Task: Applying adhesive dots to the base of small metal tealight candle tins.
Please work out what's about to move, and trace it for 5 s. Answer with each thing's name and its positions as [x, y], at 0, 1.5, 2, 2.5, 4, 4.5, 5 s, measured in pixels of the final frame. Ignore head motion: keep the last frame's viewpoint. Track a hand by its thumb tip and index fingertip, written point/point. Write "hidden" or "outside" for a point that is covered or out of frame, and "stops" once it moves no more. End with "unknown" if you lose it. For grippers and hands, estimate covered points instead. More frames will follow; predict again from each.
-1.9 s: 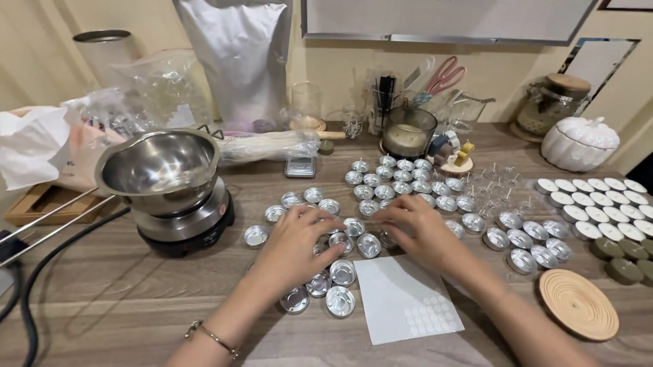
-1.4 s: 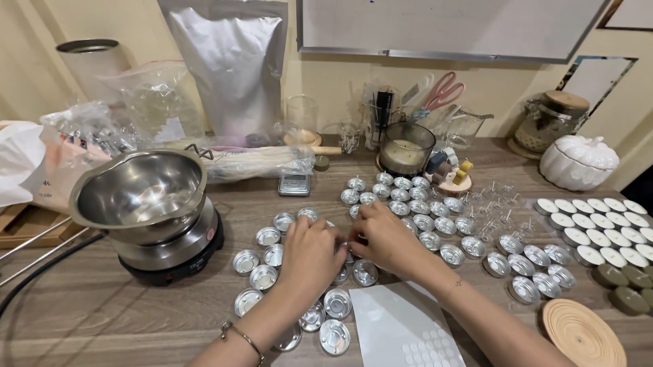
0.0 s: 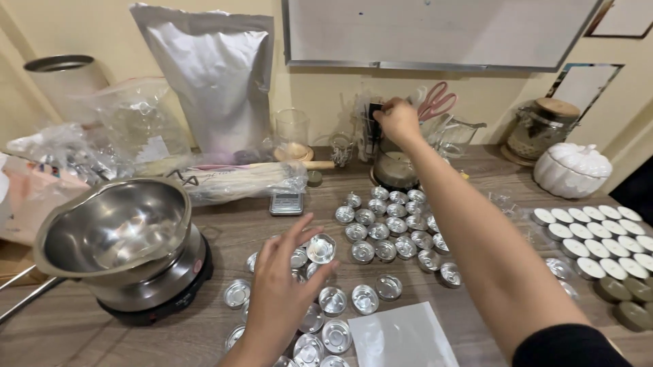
black tweezers: hidden [457, 314] [463, 321] [480, 346] [511, 353] [513, 356] [475, 343]
metal tealight tin: [320, 249] [406, 366] outside outside hidden hidden outside
left hand: [336, 267]/[308, 213] outside/[415, 324] outside/[411, 346] outside/[420, 356] outside outside outside/[409, 360]
right hand: [375, 112]/[386, 103] [464, 321]/[450, 305] [469, 326]/[457, 308] [478, 366]/[468, 342] outside/[495, 350] outside/[496, 354] [475, 359]/[466, 342]

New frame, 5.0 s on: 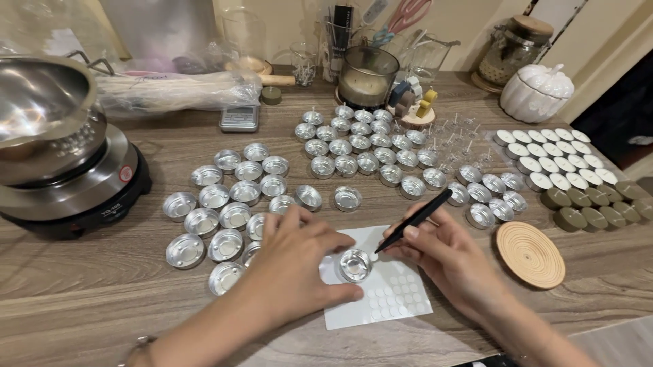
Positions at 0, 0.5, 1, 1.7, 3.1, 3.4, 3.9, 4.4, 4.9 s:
black tweezers: [414, 220] [396, 228] [398, 235] [436, 228] [430, 244] [430, 237] [407, 224] [401, 226] [410, 228]
metal tealight tin: [354, 265] [356, 264] [357, 264] [378, 204] stops
metal tealight tin: [347, 198] [347, 198] [347, 198] hidden [366, 258] stops
left hand: [360, 303]/[353, 239] [362, 296]/[357, 247] [362, 298]/[356, 245] [380, 222]/[374, 187] [363, 282]/[363, 234] [362, 281]/[364, 240] [367, 286]/[359, 244] [366, 287]/[355, 248] [365, 282]/[354, 247]
right hand: [412, 232]/[407, 221] [389, 242]/[385, 232] [391, 254]/[386, 232] [428, 242]/[422, 225] [424, 260]/[414, 243] [429, 250]/[418, 236] [401, 236]/[395, 224] [393, 242]/[390, 230] [393, 252]/[388, 233]

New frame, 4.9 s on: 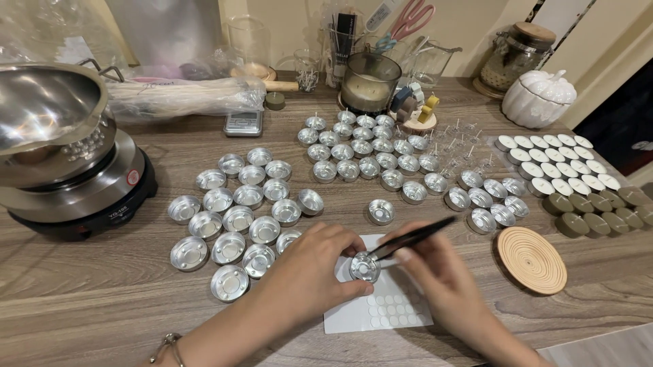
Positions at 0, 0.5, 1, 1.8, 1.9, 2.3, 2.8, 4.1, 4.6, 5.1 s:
black tweezers: [412, 238] [464, 221] [406, 245] [395, 260] [395, 260] [394, 259] [393, 256] [405, 231] [395, 236] [399, 236]
metal tealight tin: [364, 267] [357, 212] stops
metal tealight tin: [310, 202] [318, 204] [326, 207] [350, 260] [350, 260] [351, 260] stops
left hand: [367, 292]/[356, 256] [361, 234]/[349, 191] [325, 228]/[322, 216] [348, 292]/[346, 232] [348, 292]/[344, 233] [353, 310]/[348, 300] outside [350, 302]/[340, 226] [358, 288]/[339, 232] [356, 279]/[345, 244]
right hand: [395, 261]/[390, 243] [450, 230]/[448, 216] [400, 261]/[392, 243] [392, 279]/[381, 258] [392, 278]/[381, 258] [391, 276]/[381, 258] [389, 275]/[378, 258] [398, 245]/[390, 238] [384, 251]/[382, 240] [386, 255]/[383, 240]

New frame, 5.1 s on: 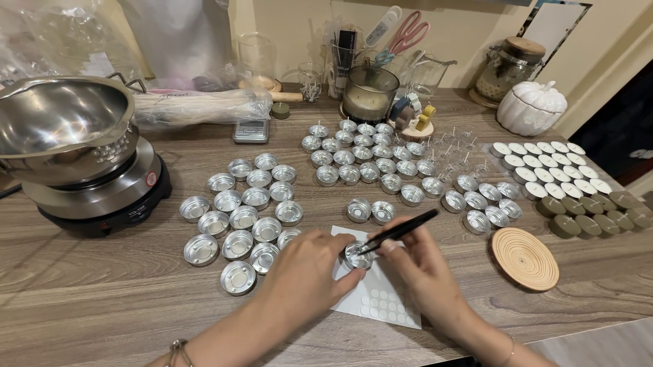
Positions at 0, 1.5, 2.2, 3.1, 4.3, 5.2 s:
black tweezers: [398, 231] [420, 229] [404, 253] [406, 240] [394, 239] [422, 229]
metal tealight tin: [357, 256] [333, 210] stops
metal tealight tin: [290, 240] [274, 230] [351, 261] [350, 270] [358, 267] [306, 210]
metal tealight tin: [289, 212] [289, 212] [289, 212] [289, 212] [289, 212] [278, 227]
left hand: [359, 269]/[348, 239] [271, 220]/[271, 211] [340, 284]/[345, 269] [356, 304]/[351, 244] [362, 291]/[357, 249] [286, 247]/[281, 208]
right hand: [385, 248]/[383, 235] [409, 241]/[407, 226] [400, 267]/[392, 253] [403, 248]/[397, 239] [385, 254]/[382, 243] [417, 239]/[412, 226]

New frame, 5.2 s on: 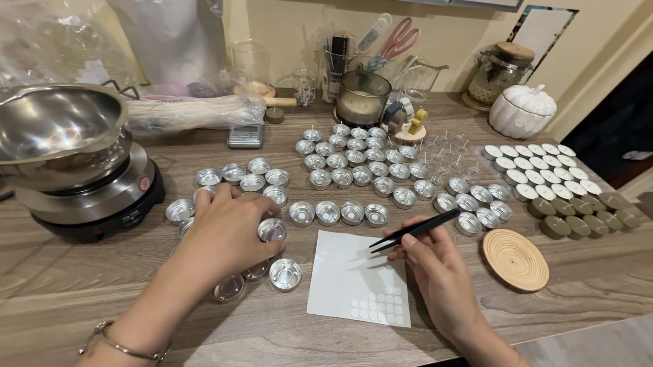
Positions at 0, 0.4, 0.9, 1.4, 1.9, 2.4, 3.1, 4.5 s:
black tweezers: [415, 230] [388, 251] [382, 258] [392, 239] [381, 242] [391, 237] [404, 235] [401, 245]
metal tealight tin: [271, 230] [334, 259] [341, 271] [339, 271] [339, 273] [334, 270] hidden [268, 214]
metal tealight tin: [285, 273] [285, 273] [285, 273] [285, 273] [285, 273] [285, 273] [285, 273] [342, 271]
left hand: [281, 250]/[276, 212] [337, 274]/[339, 240] [340, 293]/[340, 248] [338, 293]/[339, 247] [340, 293]/[340, 251] [340, 285]/[336, 249] [292, 278]/[290, 242] [342, 294]/[347, 260]
right hand: [410, 240]/[406, 227] [386, 259]/[381, 249] [377, 273]/[370, 260] [386, 251]/[380, 241] [371, 256]/[369, 247] [380, 255]/[377, 242] [395, 245]/[393, 231] [398, 256]/[390, 245]

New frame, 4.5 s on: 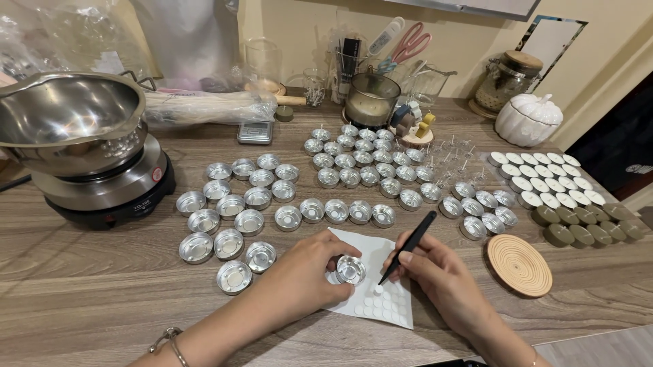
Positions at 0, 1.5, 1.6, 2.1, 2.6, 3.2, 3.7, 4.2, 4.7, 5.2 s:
black tweezers: [408, 247] [412, 236] [412, 237] [415, 236] [425, 253] [425, 253] [420, 235] [392, 237] [420, 233] [427, 233]
metal tealight tin: [349, 269] [301, 242] [294, 233] stops
metal tealight tin: [260, 256] hidden hidden [260, 251] [358, 269] [356, 269] [357, 268] [357, 269] [336, 259] [309, 233]
left hand: [350, 291]/[354, 259] [302, 258]/[288, 224] [300, 254]/[281, 217] [264, 278]/[257, 243] [363, 288]/[362, 250] [363, 293]/[357, 256] [365, 293]/[358, 259] [365, 294]/[358, 257] [346, 278]/[341, 245] [304, 258]/[300, 219]
right hand: [405, 257]/[397, 246] [403, 248]/[399, 234] [402, 248]/[399, 234] [406, 247]/[403, 231] [420, 264]/[414, 254] [421, 266]/[412, 257] [418, 245]/[410, 237] [382, 251]/[379, 243] [404, 247]/[399, 235] [416, 245]/[412, 231]

